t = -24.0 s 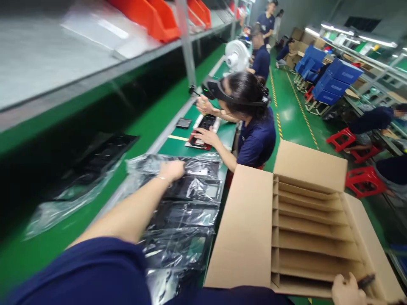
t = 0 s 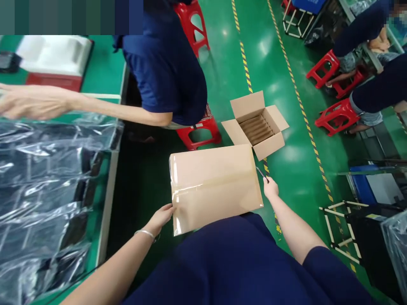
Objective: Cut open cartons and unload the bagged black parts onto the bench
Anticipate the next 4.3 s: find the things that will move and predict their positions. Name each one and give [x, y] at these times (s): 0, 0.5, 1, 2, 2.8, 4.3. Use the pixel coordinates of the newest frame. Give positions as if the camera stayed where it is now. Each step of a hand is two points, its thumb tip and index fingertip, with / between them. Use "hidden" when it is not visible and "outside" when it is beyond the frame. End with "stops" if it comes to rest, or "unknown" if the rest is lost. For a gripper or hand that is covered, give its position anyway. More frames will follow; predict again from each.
black utility knife: [262, 175] [257, 165] [260, 177] [249, 167] hidden hidden
taped cardboard carton: [216, 186] [214, 186] [213, 185] hidden [178, 201] [185, 192]
right hand: [262, 179]/[266, 182] [260, 168]/[262, 173] [263, 179]/[264, 182] [254, 169]/[255, 167] [161, 214]/[165, 216] [159, 183]/[165, 186]

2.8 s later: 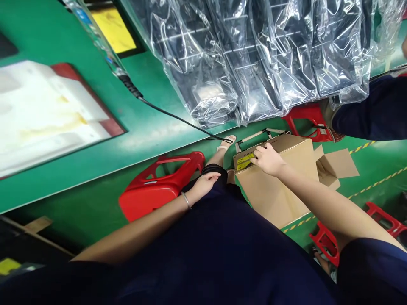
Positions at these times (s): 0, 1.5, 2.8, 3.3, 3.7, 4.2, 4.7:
black utility knife: hidden hidden [274, 167] [280, 176] [285, 192] [284, 190] [289, 198]
taped cardboard carton: [280, 180] [286, 179] [294, 181] [292, 189] [288, 188] [284, 188] [290, 191]
left hand: [219, 174]/[219, 175] [254, 168]/[255, 165] [269, 167]/[266, 166] [268, 164]/[265, 166] unknown
right hand: [259, 160]/[255, 162] [287, 147]/[282, 149] [279, 175]/[275, 169] [285, 187]/[280, 180] [288, 201]/[285, 195] [288, 198]/[284, 192] [293, 208]/[289, 201]

